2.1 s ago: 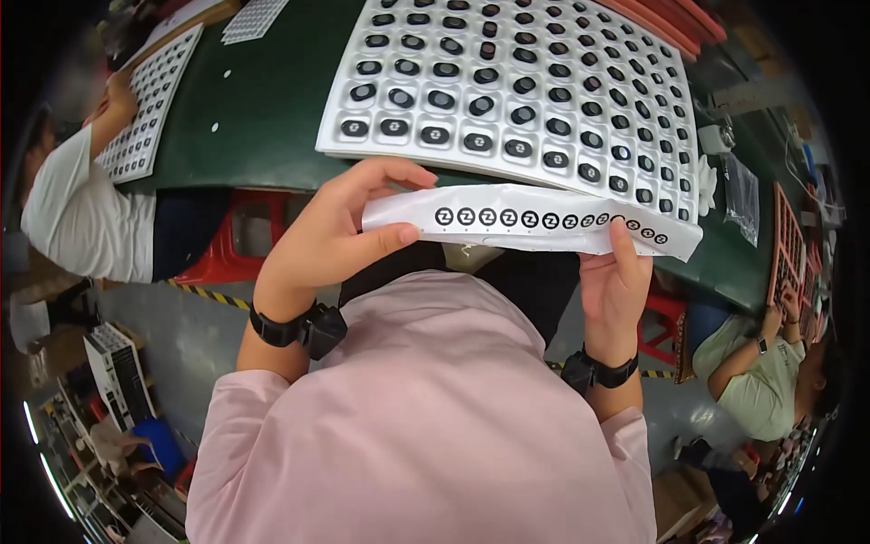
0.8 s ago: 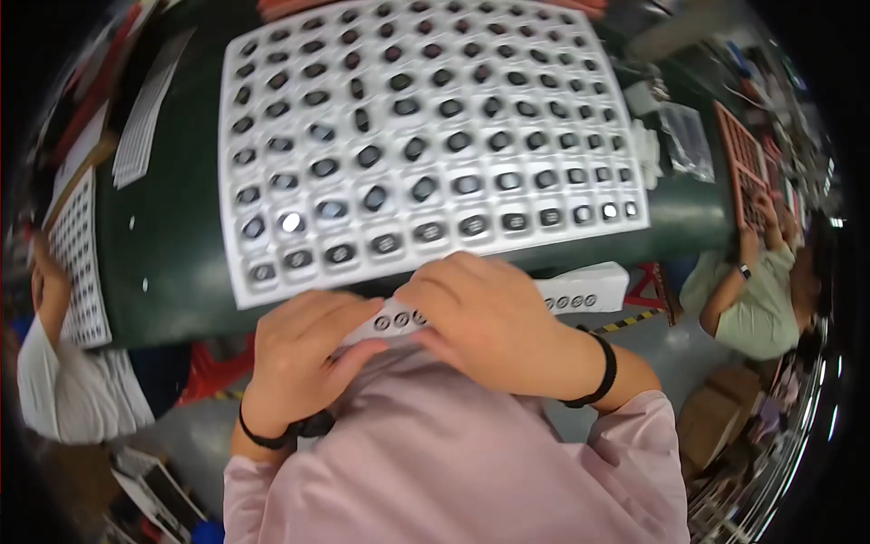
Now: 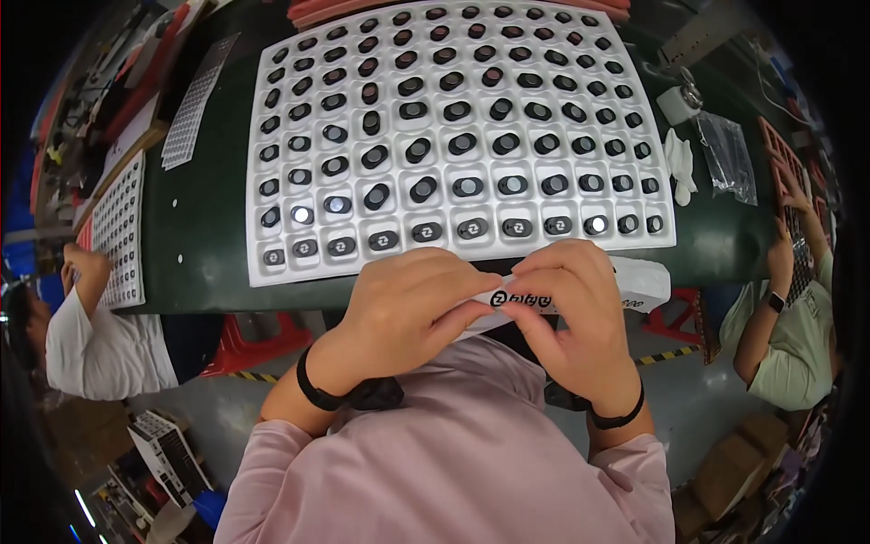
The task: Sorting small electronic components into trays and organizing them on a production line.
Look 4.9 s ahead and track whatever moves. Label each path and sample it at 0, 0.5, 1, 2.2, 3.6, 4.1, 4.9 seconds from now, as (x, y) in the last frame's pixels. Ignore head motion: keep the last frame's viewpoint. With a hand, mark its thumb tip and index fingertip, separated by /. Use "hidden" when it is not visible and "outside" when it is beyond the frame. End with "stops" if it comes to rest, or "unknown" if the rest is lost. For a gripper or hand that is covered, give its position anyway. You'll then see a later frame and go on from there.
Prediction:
white sticker backing strip: (537, 296) (527, 279) (529, 270) (531, 297) (581, 222) (537, 235) (430, 266)
left hand: (482, 307)/(494, 279) (496, 292)/(508, 275) (493, 294)/(505, 271) (511, 301)/(512, 282) (88, 87)/(79, 92) (86, 84)/(93, 76) (380, 264)/(371, 246)
right hand: (515, 306)/(523, 284) (523, 298)/(534, 289) (522, 294)/(533, 285) (542, 301)/(547, 285) (611, 220)/(623, 209) (589, 183)/(601, 167) (462, 247)/(463, 238)

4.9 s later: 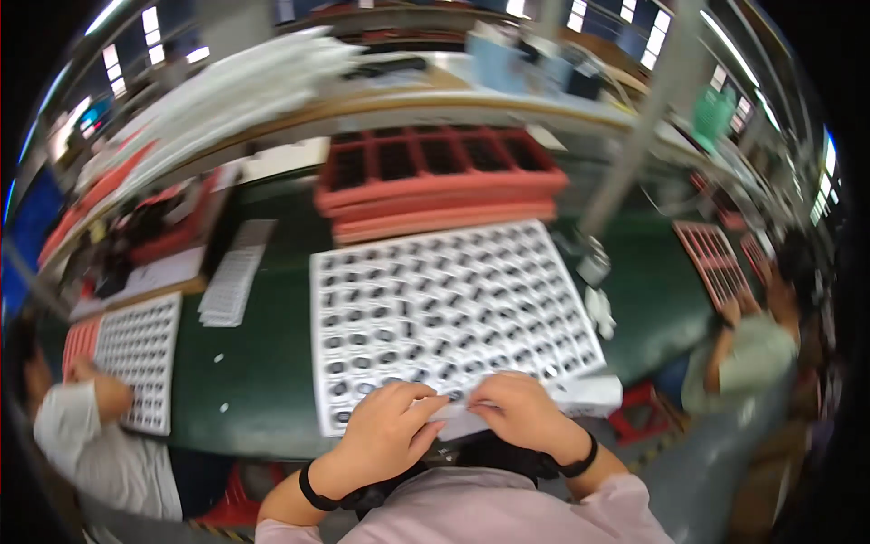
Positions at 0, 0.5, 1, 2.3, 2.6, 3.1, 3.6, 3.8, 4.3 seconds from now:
white sticker backing strip: (469, 419) (577, 430) (575, 420) (584, 421) (581, 423) (580, 431) (530, 443) stops
left hand: (445, 418)/(441, 409) (504, 445)/(501, 438) (502, 447)/(502, 440) (517, 438)/(516, 440) (505, 438)/(503, 440) (498, 420)/(494, 426) (516, 437)/(514, 437) (514, 434)/(515, 434) (520, 443)/(527, 434)
right hand: (482, 408)/(482, 403) (514, 441)/(516, 435) (517, 448)/(521, 436) (532, 443)/(536, 438) (525, 440)/(529, 434) (524, 436)/(532, 433) (542, 440)/(549, 435) stops

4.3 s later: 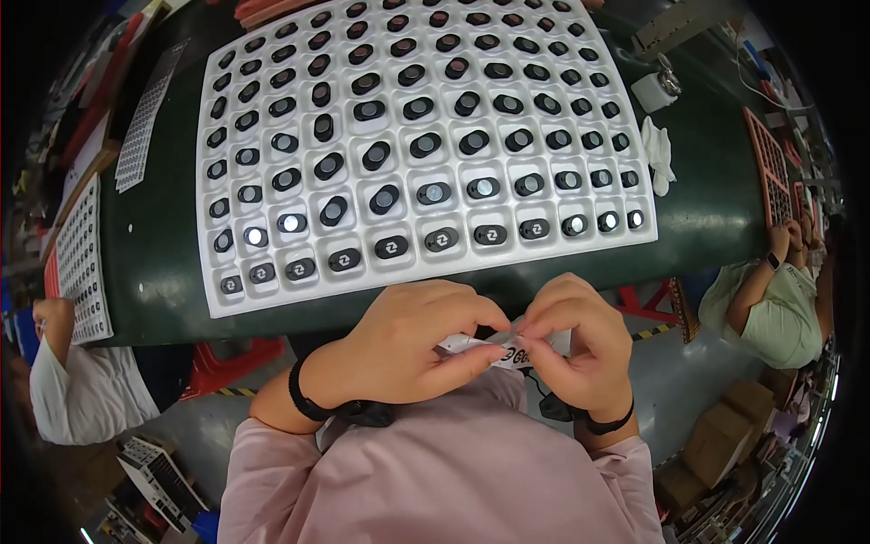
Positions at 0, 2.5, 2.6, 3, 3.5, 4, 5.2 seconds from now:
white sticker backing strip: (511, 354) (505, 367) (505, 368) (505, 369) (501, 357) (472, 343) (483, 241)
left hand: (486, 343)/(501, 331) (494, 343)/(489, 350) (494, 343)/(489, 349) (497, 345)/(490, 350) (509, 329)/(504, 335) (400, 293)/(396, 293) (80, 132)/(85, 129)
right hand: (526, 338)/(532, 334) (518, 346)/(516, 343) unknown

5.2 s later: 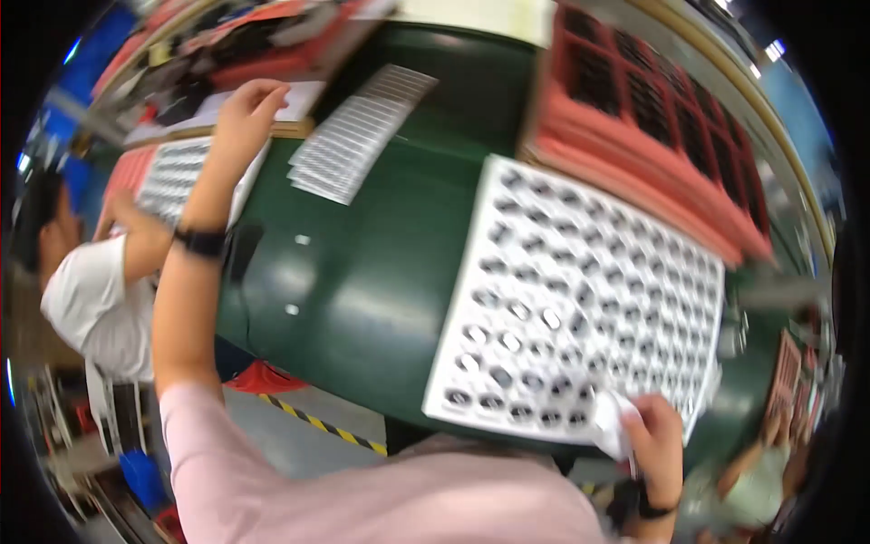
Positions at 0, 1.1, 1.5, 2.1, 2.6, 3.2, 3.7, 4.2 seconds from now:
white sticker backing strip: (612, 422) (625, 478) (611, 482) (612, 471) (644, 459) (639, 452) (637, 450) hidden
round black logo sticker: hidden hidden hidden (626, 482) (677, 443) (652, 424) stops
left hand: (282, 91)/(285, 91) (606, 469)/(611, 466) (612, 474)/(610, 477) (574, 470)/(579, 469) (610, 463)/(616, 462) (615, 452)/(617, 450) (615, 447)/(618, 449) unknown
right hand: (623, 421)/(629, 413) (614, 471)/(627, 467) (612, 479)/(624, 480) (618, 488)/(626, 489) (667, 452)/(678, 444) (648, 432)/(658, 421) stops

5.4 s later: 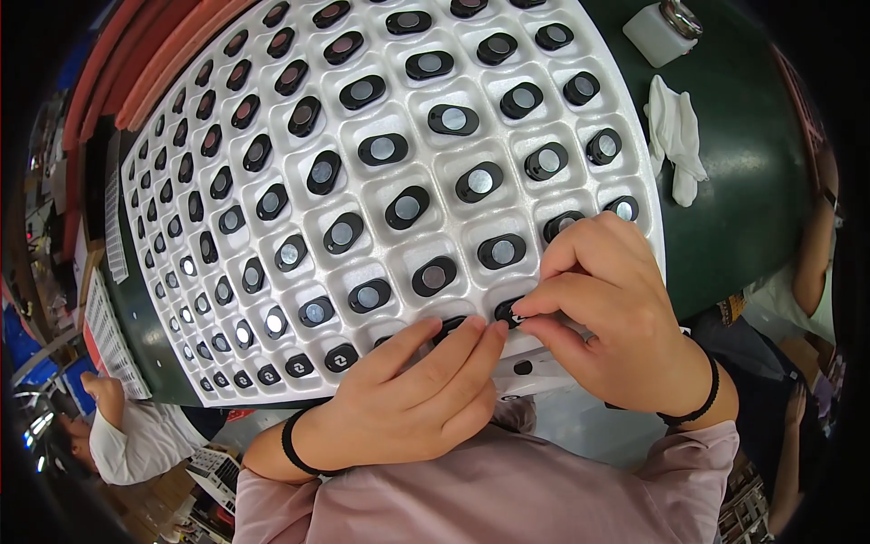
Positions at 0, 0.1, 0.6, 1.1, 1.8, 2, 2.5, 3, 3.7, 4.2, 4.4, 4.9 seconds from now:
white sticker backing strip: (530, 373) (531, 372) (531, 371) (530, 371) (532, 373) (525, 376) (540, 384) (558, 398) (534, 430) (577, 397) (597, 384) (599, 363)
round black logo sticker: hidden hidden hidden hidden hidden hidden (534, 400) hidden hidden (613, 430) (656, 356) (593, 305)
left hand: (472, 380)/(466, 389) (473, 380)/(467, 389) (474, 380)/(468, 387) (475, 382)/(469, 388) (476, 385)/(464, 391) (473, 385)/(465, 389) (463, 397)/(481, 380) (504, 405)/(524, 395) (530, 422)/(524, 427) (497, 420)/(507, 410) (514, 402)/(516, 384) (520, 375)/(511, 368)
right hand: (543, 322)/(541, 307) (542, 323)/(541, 308) (541, 322)/(543, 308) (541, 323)/(539, 308) (558, 344)/(540, 320) (553, 345)/(522, 313) (551, 398)/(554, 383) (555, 399)/(561, 391) (556, 421)/(562, 429) (618, 419)/(625, 424) (653, 360)/(667, 355) (603, 312)/(602, 291)

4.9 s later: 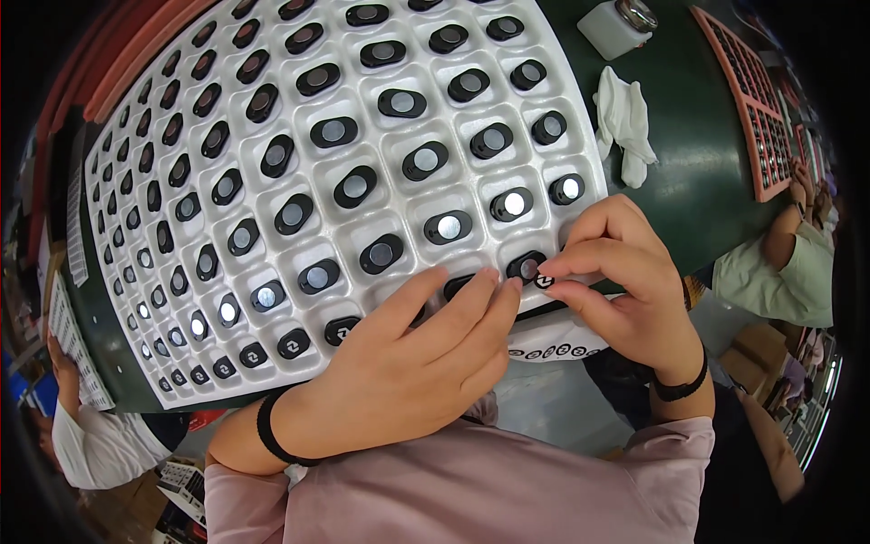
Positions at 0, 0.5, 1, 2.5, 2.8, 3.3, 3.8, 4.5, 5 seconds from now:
white sticker backing strip: (555, 340) (548, 336) (547, 336) (535, 338) (528, 337) (516, 341) (526, 356) (546, 359) (544, 395)
round black logo sticker: (544, 280) (531, 269) stops
left hand: (475, 357)/(465, 350) (478, 349)/(470, 350) (481, 349)/(470, 350) (479, 356)/(463, 353) (477, 358)/(460, 346) (471, 354)/(458, 348) (469, 377)/(471, 362) (482, 372)/(508, 356) (535, 400)/(526, 400)
right hand: (555, 291)/(552, 267) (545, 288)/(543, 263) (545, 286)/(540, 263) (576, 334)/(568, 331) (573, 337)/(568, 336) (557, 341)/(552, 334) (547, 369)/(556, 346) (552, 371)/(565, 361) (555, 403)/(569, 399)

